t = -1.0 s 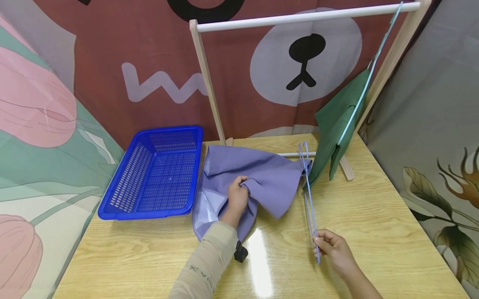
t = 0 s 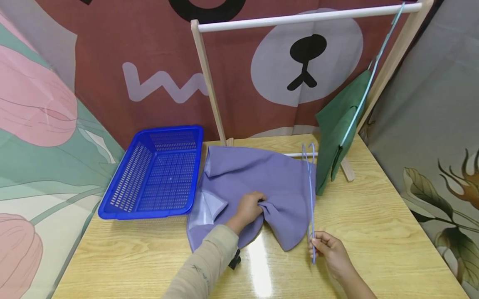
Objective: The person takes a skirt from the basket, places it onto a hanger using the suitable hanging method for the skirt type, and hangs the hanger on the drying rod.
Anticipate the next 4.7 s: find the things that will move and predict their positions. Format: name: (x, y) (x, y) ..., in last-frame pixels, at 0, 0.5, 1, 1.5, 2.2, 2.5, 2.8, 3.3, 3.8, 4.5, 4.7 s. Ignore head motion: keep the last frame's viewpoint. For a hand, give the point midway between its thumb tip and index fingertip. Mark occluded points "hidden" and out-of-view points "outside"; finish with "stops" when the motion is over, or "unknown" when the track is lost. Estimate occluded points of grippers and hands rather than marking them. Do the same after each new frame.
purple skirt: (256, 184) (256, 187) (257, 187) (257, 189) (258, 196) (257, 196) (257, 196) (256, 197) (253, 198) stops
light blue wire hanger: (311, 196) (310, 197) (306, 198) (300, 200) (295, 200) (290, 202) (285, 203) (281, 204) (282, 206) stops
left hand: (264, 204) (270, 207) (268, 205) (271, 210) (279, 224) (282, 222) (284, 219) (281, 206) (283, 197) stops
right hand: (312, 241) (311, 241) (307, 243) (302, 246) (300, 249) (299, 251) (298, 252) (297, 256) (297, 260) (322, 238) (319, 237)

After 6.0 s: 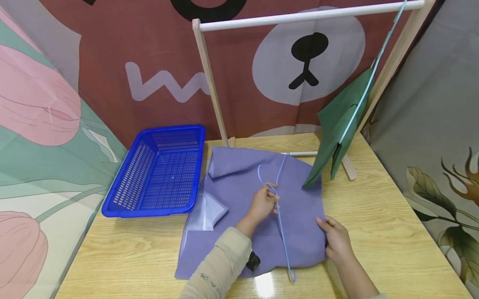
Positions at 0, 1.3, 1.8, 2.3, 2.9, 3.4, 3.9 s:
light blue wire hanger: (278, 208) (264, 208) (258, 207) (255, 206) (258, 205) (263, 203) (264, 199)
left hand: (281, 193) (265, 189) (259, 189) (257, 187) (262, 184) (266, 181) (267, 178)
right hand: (318, 218) (323, 221) (325, 222) (327, 228) (328, 234) (325, 229) (277, 243)

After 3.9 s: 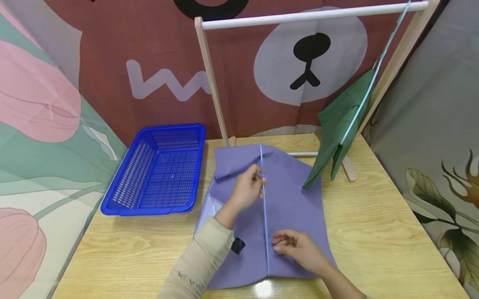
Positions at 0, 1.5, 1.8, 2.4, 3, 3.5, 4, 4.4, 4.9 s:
purple skirt: (268, 216) (259, 202) (264, 197) (271, 185) (273, 173) (273, 165) (272, 159) (276, 141) (277, 141)
light blue wire hanger: (264, 199) (273, 162) (279, 150) (277, 135) (279, 117) (278, 103) (279, 92) (288, 72) (282, 72)
left hand: (267, 178) (239, 147) (228, 134) (220, 110) (218, 94) (216, 87) stops
right hand: (276, 244) (291, 216) (301, 203) (305, 190) (309, 173) (308, 156) (309, 145) (315, 131) (314, 124)

